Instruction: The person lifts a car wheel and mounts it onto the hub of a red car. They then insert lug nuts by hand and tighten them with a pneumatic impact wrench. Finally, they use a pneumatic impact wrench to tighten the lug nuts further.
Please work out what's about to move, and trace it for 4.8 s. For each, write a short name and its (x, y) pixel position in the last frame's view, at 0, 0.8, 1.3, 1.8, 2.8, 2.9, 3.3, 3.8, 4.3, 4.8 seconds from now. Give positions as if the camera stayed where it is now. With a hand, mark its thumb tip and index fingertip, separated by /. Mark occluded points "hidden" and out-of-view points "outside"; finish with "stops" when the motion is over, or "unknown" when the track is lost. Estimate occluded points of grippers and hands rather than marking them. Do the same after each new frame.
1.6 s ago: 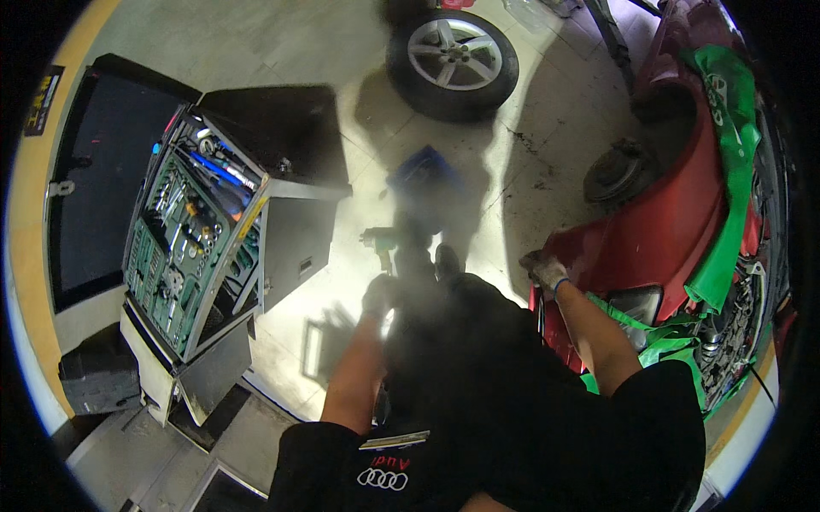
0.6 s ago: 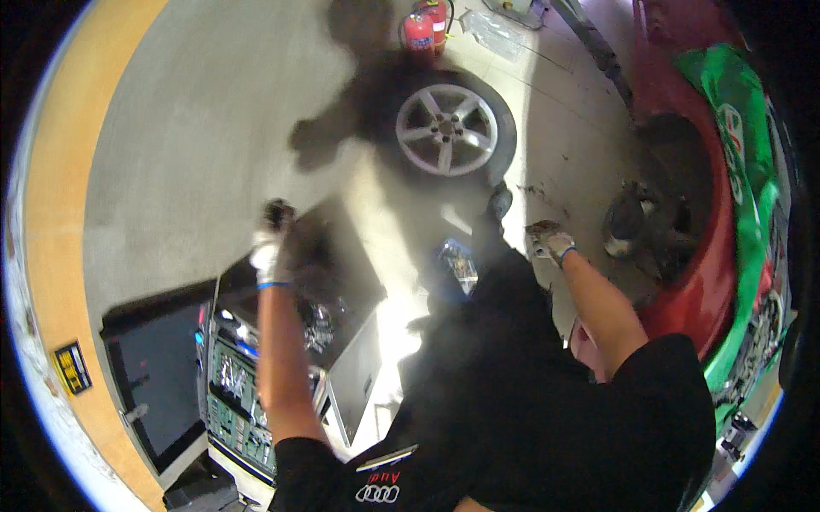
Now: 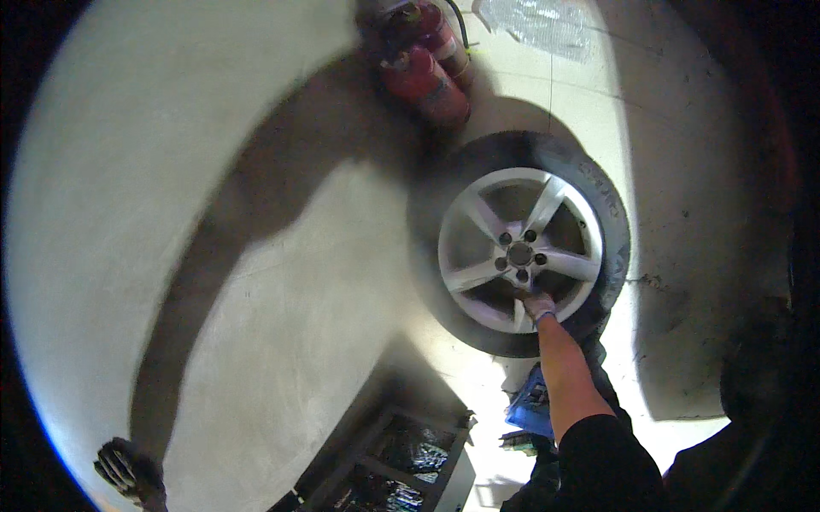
car wheel with silver five-spoke rim: (519, 250) (658, 302) (695, 347) (687, 339) (681, 336) (676, 336) (666, 299) (657, 300) (676, 300) (728, 304)
left hand: (125, 455)/(109, 441) (134, 458)/(133, 462) (286, 442)/(250, 421) (659, 346)/(704, 309) (649, 339)/(648, 330) (647, 358)/(649, 349) (660, 340)/(664, 328) (672, 318)/(677, 295) (663, 332)/(681, 310) (768, 336)/(762, 325)
right hand: (512, 294)/(526, 286) (599, 252)/(608, 233) (612, 394)/(614, 377) (642, 301)/(646, 296) (619, 384)/(614, 375) (609, 370)/(606, 363) (633, 293)/(624, 294) (619, 319)/(613, 303) (605, 337)/(616, 313) (669, 329)/(677, 310)

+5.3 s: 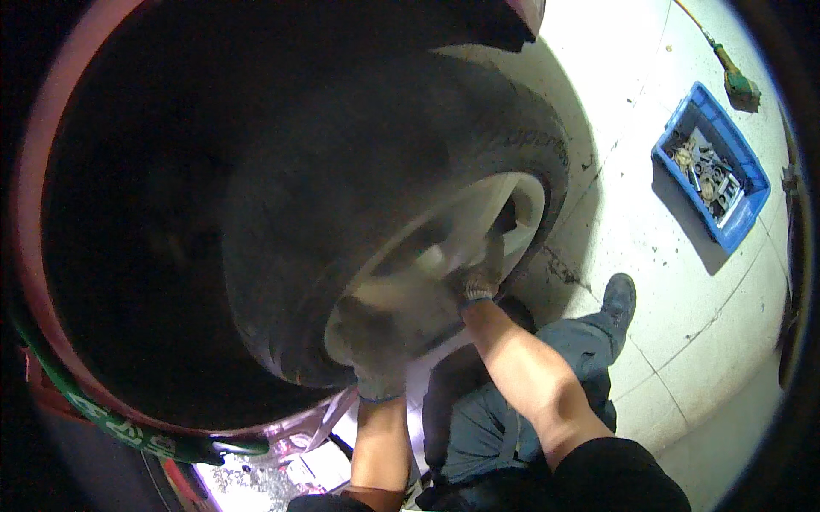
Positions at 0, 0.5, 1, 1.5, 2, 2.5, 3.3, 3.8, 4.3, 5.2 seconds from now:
car wheel with silver five-spoke rim: (404, 230) (392, 219) (389, 215) (391, 228) (393, 232) (397, 239) (391, 241) (398, 248) (392, 242) (384, 241)
left hand: (368, 305)/(352, 290) (375, 304)/(355, 291) (377, 311)/(351, 302) (378, 274)/(344, 252) (383, 259)/(332, 245) (356, 259)/(331, 254) (345, 257)/(319, 249) (348, 262)/(314, 250) (338, 261)/(310, 258) (324, 272)/(311, 261)
right hand: (490, 228)/(473, 220) (482, 213)/(468, 211) (483, 226)/(463, 222) (451, 223)/(448, 206) (469, 233)/(475, 208) (498, 213)/(513, 209) (494, 219)/(503, 208) (501, 223)/(501, 213) (500, 205)/(513, 194) (487, 216)/(503, 194)

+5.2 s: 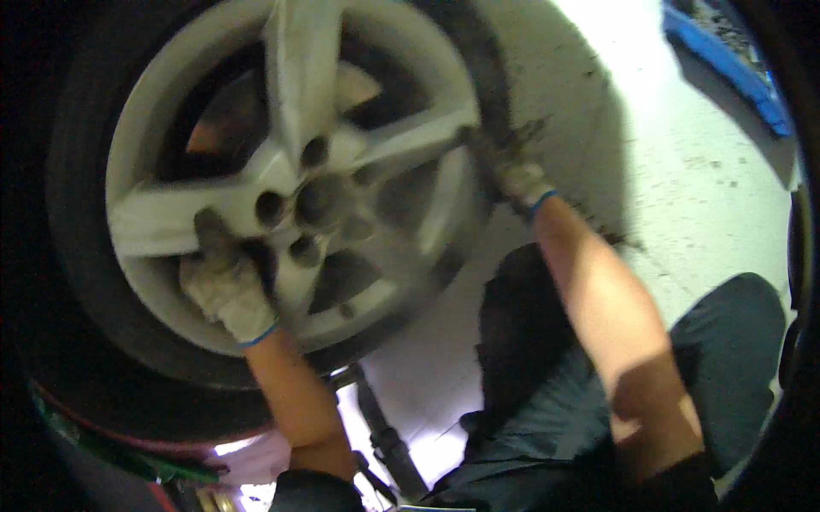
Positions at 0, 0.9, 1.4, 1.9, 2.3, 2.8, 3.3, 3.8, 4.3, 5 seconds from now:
car wheel with silver five-spoke rim: (301, 183) (304, 188) (311, 182) (302, 179) (301, 187) (312, 172) (281, 164) (289, 162) stops
blue plastic parts bin: (724, 64) (724, 64) (759, 137) hidden hidden hidden hidden hidden hidden hidden
chrome lug socket: hidden hidden (753, 164) hidden hidden hidden hidden (666, 152) (445, 216) (446, 247)
steel lug bolt: hidden hidden hidden hidden hidden hidden hidden (586, 350) (421, 428) hidden
left hand: (220, 230)/(202, 215) (247, 221)/(230, 239) (262, 216)/(229, 222) (230, 210)/(228, 226) (244, 220)/(233, 228) (257, 215)/(238, 223) (263, 203)/(195, 210) (523, 329)/(606, 263) (362, 387)/(382, 385) (336, 358)/(342, 288)
right hand: (464, 136)/(488, 112) (654, 14)/(670, 13) (782, 225)/(786, 214) (728, 220)/(728, 217) (739, 180)/(740, 179) (725, 169)/(724, 174) unknown

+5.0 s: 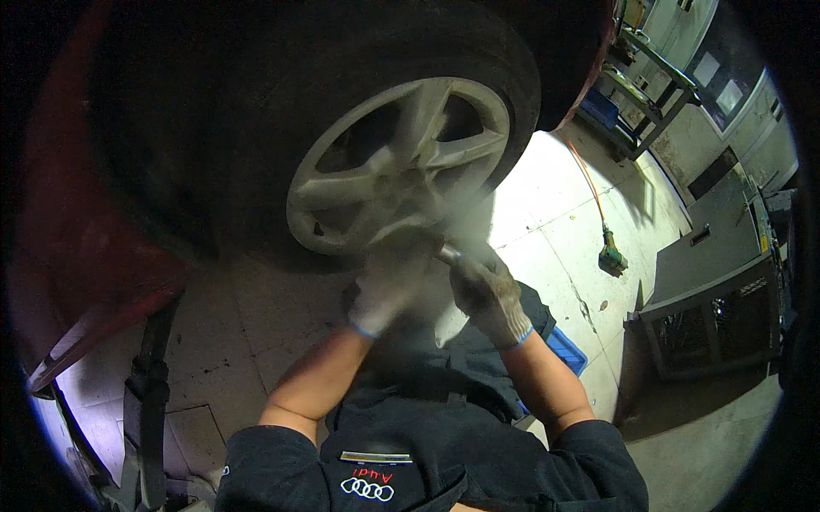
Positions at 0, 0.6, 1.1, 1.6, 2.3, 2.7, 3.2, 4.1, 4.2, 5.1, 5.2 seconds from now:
chrome lug socket: (450, 255) hidden hidden hidden hidden hidden hidden hidden hidden (413, 308) (399, 300)
left hand: (436, 255)/(429, 236) (363, 273)/(344, 250) (369, 279)/(353, 265) (368, 295)/(354, 272) (361, 297)/(349, 273) (356, 296)/(342, 276) (345, 306)/(352, 275) (356, 292)/(346, 276) (350, 290)/(340, 277) (400, 295)/(399, 276) (398, 280)/(404, 254)
right hand: (453, 264)/(454, 250) (391, 196)/(393, 167) (411, 173)/(418, 158) (388, 181)/(383, 168) (415, 167)/(411, 164) (405, 171)/(402, 160) (384, 193)/(396, 170) (397, 178)/(396, 172) (406, 191)/(401, 184) (417, 322)/(413, 295) (416, 321)/(411, 305)

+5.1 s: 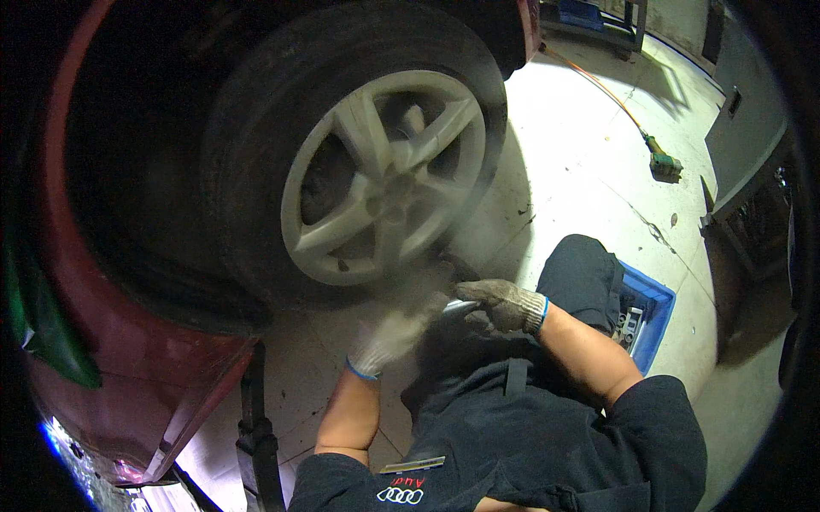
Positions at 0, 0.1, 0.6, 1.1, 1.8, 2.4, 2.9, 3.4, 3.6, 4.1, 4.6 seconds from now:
chrome lug socket: (459, 305) (446, 300) hidden hidden hidden (414, 201) (414, 199) hidden hidden hidden hidden
left hand: (429, 302)/(426, 282) (424, 288)/(422, 261) (390, 174)/(341, 145) (400, 164)/(353, 131) (400, 164)/(355, 137) (357, 159)/(316, 139) (358, 156)/(328, 135) (367, 162)/(335, 142) (399, 153)/(352, 132) (403, 157)/(351, 135) (393, 150)/(345, 131)
right hand: (463, 319)/(452, 293) (464, 317)/(457, 302) (442, 222)/(444, 215) (424, 214)/(422, 199) (419, 209)/(416, 201) (414, 205)/(416, 195) (413, 211)/(414, 200) (414, 206)/(421, 199) (411, 207)/(415, 198) (419, 206)/(415, 197) (418, 206)/(414, 197)

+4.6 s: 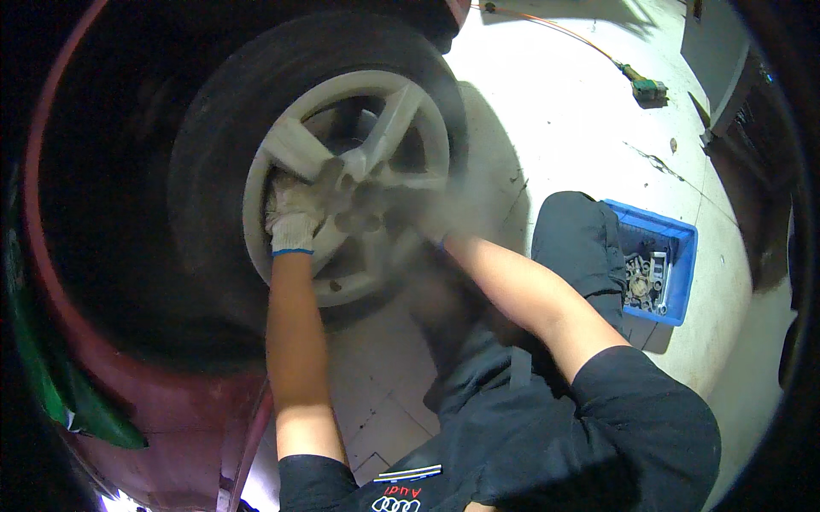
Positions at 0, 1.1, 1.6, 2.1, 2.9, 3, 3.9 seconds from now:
car wheel with silver five-spoke rim: (338, 182) (337, 181) (336, 181) (335, 181) (336, 180) (337, 180) (327, 204)
right hand: (397, 206)/(392, 197) (396, 212)/(399, 201) (384, 209)/(382, 201) (394, 204)/(385, 196) (384, 203)/(383, 203) (383, 198)/(378, 198) (650, 253)/(651, 251)

